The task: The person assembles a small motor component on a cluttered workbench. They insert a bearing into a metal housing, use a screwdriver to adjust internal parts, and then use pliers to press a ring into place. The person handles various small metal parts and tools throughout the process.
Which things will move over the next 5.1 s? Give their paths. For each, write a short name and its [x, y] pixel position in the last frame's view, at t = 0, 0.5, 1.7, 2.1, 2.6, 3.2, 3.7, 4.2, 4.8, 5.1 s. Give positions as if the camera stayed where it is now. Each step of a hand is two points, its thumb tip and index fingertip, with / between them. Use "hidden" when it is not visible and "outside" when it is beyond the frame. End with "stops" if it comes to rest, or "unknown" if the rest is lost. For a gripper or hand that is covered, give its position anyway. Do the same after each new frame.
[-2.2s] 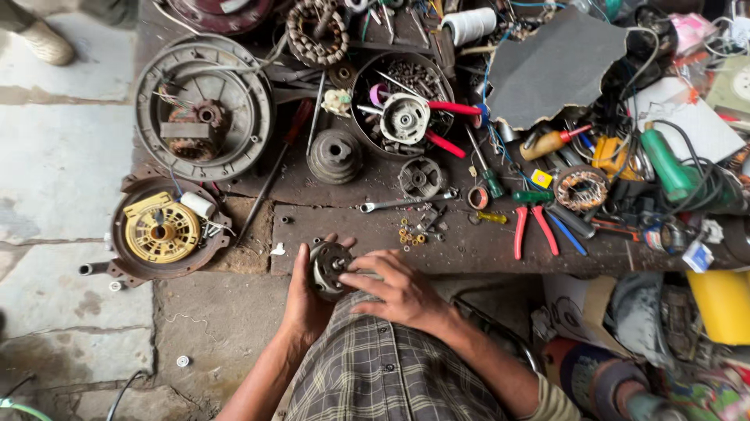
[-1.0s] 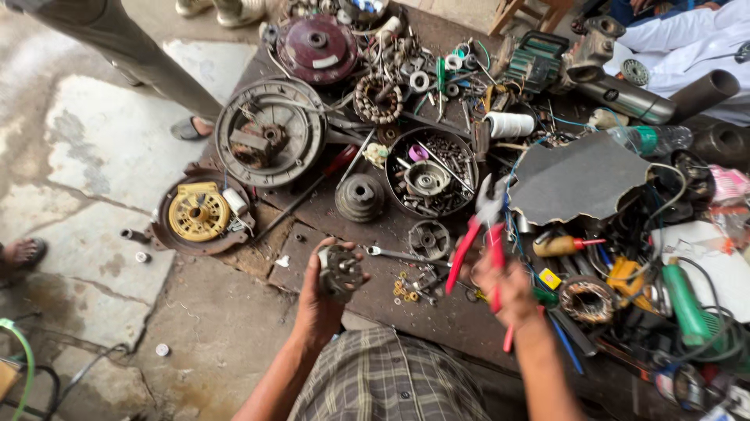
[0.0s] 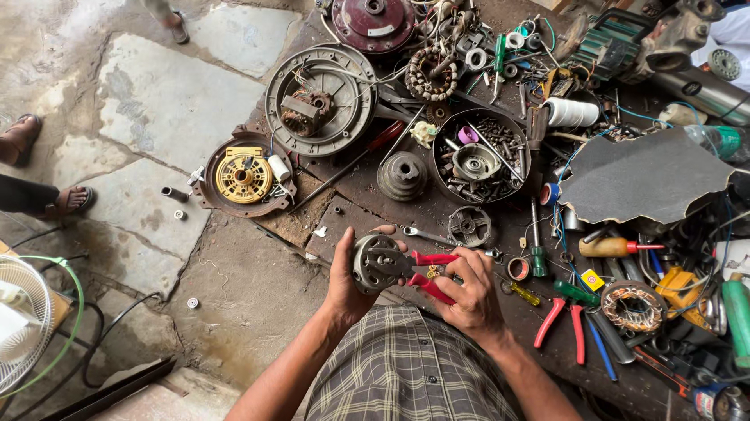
red-handled pliers: [422, 270] [421, 269] [454, 266] [442, 292] [458, 289] [450, 274] [444, 264] [467, 270] [459, 270] [454, 270]
round metal motor end housing: [377, 262] [376, 263] [425, 230] [411, 253] [416, 267] [424, 245] [421, 240] [443, 260] [432, 269] [436, 280]
left hand: [345, 229]/[392, 230] [349, 232]/[396, 231] [392, 244]/[395, 205] [416, 269]/[404, 247] [421, 272]/[411, 244] [421, 248]/[424, 223] [412, 257]/[393, 221] [433, 263]/[443, 246] [426, 280]/[424, 263] [431, 294]/[418, 273]
right hand: [419, 293]/[435, 283] [418, 291]/[437, 282] [436, 285]/[441, 278] [438, 314]/[429, 310] [457, 299]/[451, 281] [416, 243]/[413, 232] [424, 247]/[422, 236] [439, 263]/[436, 254] [435, 267]/[435, 257] [440, 265]/[441, 255]

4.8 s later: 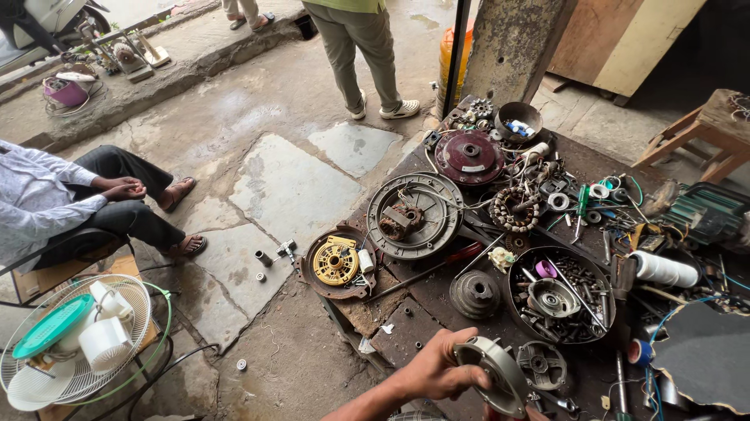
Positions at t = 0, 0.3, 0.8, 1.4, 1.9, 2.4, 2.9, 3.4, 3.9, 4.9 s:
red-handled pliers: [515, 399] [508, 397] [494, 393] [427, 363] [428, 368] [442, 384] [437, 377] [434, 380] [440, 378] [460, 360]
round metal motor end housing: [492, 374] [493, 390] [457, 361] [433, 305] [452, 320] [483, 355] [472, 349] [468, 353] [478, 355] [448, 307]
left hand: [485, 380]/[484, 367] [487, 401]/[476, 379] [452, 359]/[453, 330] [454, 341]/[459, 342] [459, 363]/[447, 374] [469, 379]/[463, 395] [459, 389]/[456, 389] [457, 389]/[453, 389] [469, 392]/[460, 390] [451, 337]/[428, 286]
right hand: [490, 392]/[492, 381] [496, 392]/[498, 380] [481, 410]/[496, 388] [445, 384]/[441, 375] [484, 386]/[524, 346] [474, 354]/[490, 329] [471, 343]/[483, 321] [453, 370]/[480, 328] [482, 358]/[488, 330] [462, 395]/[484, 352]

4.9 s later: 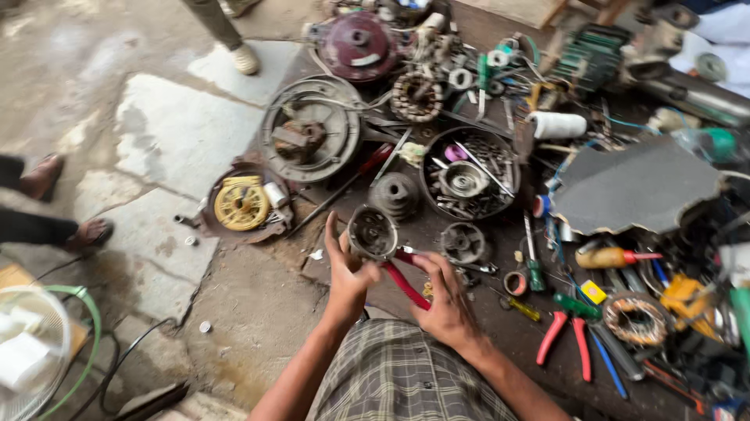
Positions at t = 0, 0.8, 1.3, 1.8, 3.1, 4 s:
red-handled pliers: [402, 271] [451, 247] [494, 186] [501, 190] stops
round metal motor end housing: [371, 234] [349, 230] [323, 266] [293, 267] [392, 219] [396, 219]
thin steel rod: [390, 156] [390, 156] [390, 156] [390, 156] [390, 156] [393, 129]
left hand: [378, 265]/[349, 216] [326, 218]/[344, 214] [312, 257]/[313, 251] [284, 263]/[278, 257] [388, 210]/[382, 202] [384, 160]/[385, 157]
right hand: [408, 304]/[419, 261] [460, 273]/[470, 261] [483, 212]/[500, 209] [384, 228]/[399, 185] [401, 254]/[421, 220] [504, 240]/[506, 230]

